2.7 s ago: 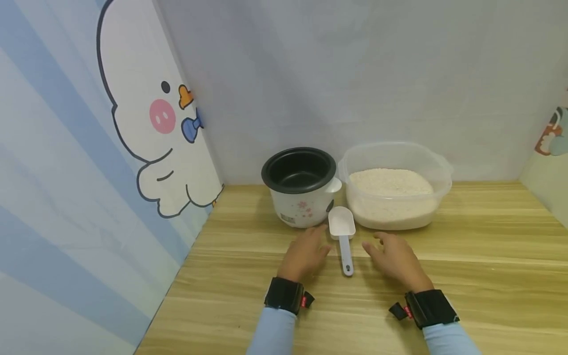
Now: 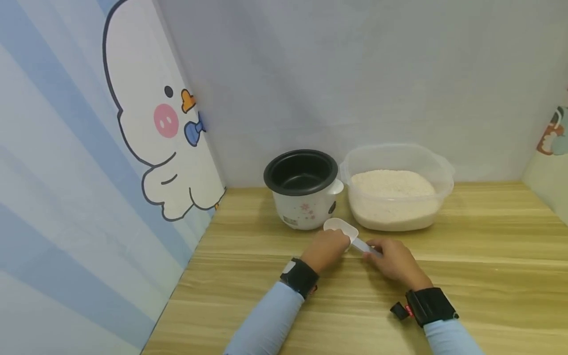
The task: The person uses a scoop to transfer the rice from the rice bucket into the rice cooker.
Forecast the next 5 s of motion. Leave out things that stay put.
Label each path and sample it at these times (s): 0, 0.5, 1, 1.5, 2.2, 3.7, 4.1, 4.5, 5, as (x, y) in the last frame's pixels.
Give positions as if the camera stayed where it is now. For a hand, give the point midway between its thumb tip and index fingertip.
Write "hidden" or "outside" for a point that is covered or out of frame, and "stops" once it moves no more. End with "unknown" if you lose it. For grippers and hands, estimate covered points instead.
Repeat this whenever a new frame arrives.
white rice scoop with pale blue handle: (350, 237) (349, 239) (349, 242) (349, 242) (349, 246) (363, 236) (368, 233) (376, 211) (393, 177)
left hand: (335, 243) (336, 247) (329, 233) (326, 237) (326, 242) (332, 211) (290, 176) (267, 176) (269, 178)
right hand: (356, 246) (360, 243) (363, 237) (365, 238) (361, 246) (365, 244) (371, 242) (380, 225) (390, 192)

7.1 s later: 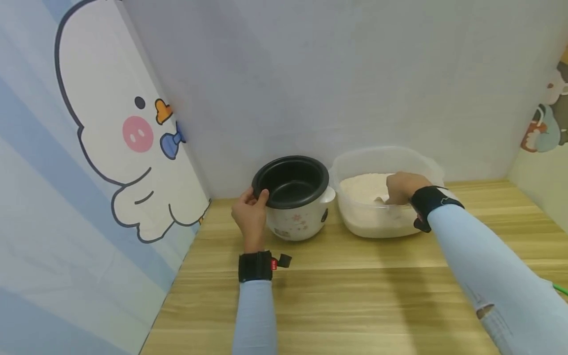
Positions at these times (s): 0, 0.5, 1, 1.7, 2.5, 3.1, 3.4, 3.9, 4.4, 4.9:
white rice scoop with pale blue handle: (382, 199) (369, 201) (363, 192) (379, 164) (334, 143) (320, 145) (321, 143) (321, 145) (317, 147) (311, 156)
right hand: (379, 200) (373, 203) (367, 195) (378, 171) (333, 156) (320, 160) (318, 159) (318, 162) (319, 165) (319, 173)

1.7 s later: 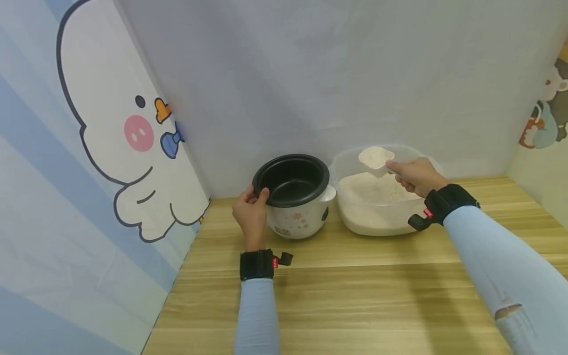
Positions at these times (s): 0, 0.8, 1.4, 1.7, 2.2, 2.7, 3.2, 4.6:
white rice scoop with pale blue handle: (380, 162) (335, 141) (321, 143) (322, 141) (322, 143) (318, 145) (312, 154) (367, 148)
right hand: (379, 168) (334, 154) (321, 158) (320, 157) (319, 160) (320, 163) (320, 171) (371, 168)

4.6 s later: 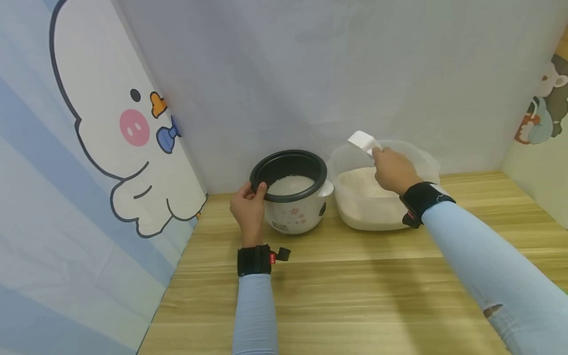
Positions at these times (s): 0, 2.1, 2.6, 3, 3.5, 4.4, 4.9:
white rice scoop with pale blue handle: (365, 144) (381, 186) (374, 192) (369, 194) (363, 190) (373, 159) (374, 143)
right hand: (369, 164) (384, 193) (374, 199) (369, 198) (368, 192) (378, 165) (376, 153)

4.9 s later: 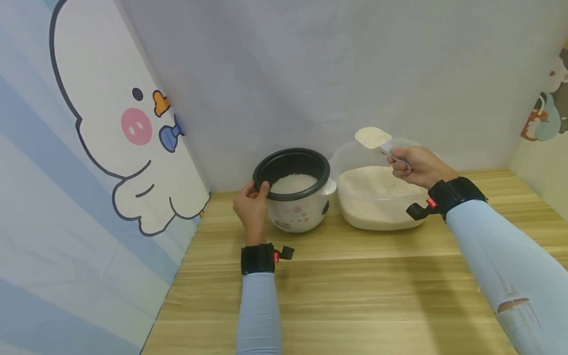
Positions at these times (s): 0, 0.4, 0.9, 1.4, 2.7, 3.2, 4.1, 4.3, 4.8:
white rice scoop with pale blue handle: (377, 141) (358, 138) (332, 139) (324, 138) (318, 142) (316, 144) (308, 154) (315, 149) (348, 137)
right hand: (379, 151) (361, 148) (336, 151) (325, 149) (321, 152) (319, 157) (317, 168) (322, 165) (350, 156)

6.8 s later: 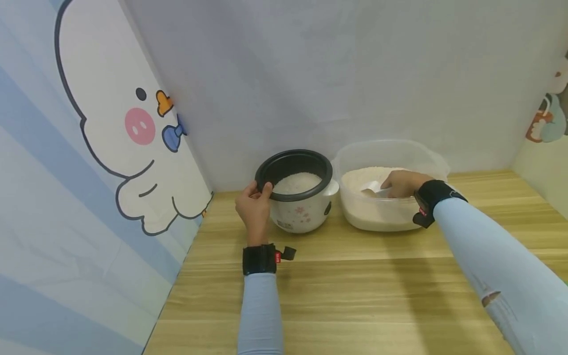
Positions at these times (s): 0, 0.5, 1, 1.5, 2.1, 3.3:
white rice scoop with pale blue handle: (373, 188) (370, 192) (372, 194) (368, 183) (376, 159) (346, 140)
right hand: (376, 195) (369, 196) (370, 197) (376, 182) (384, 165) (351, 151)

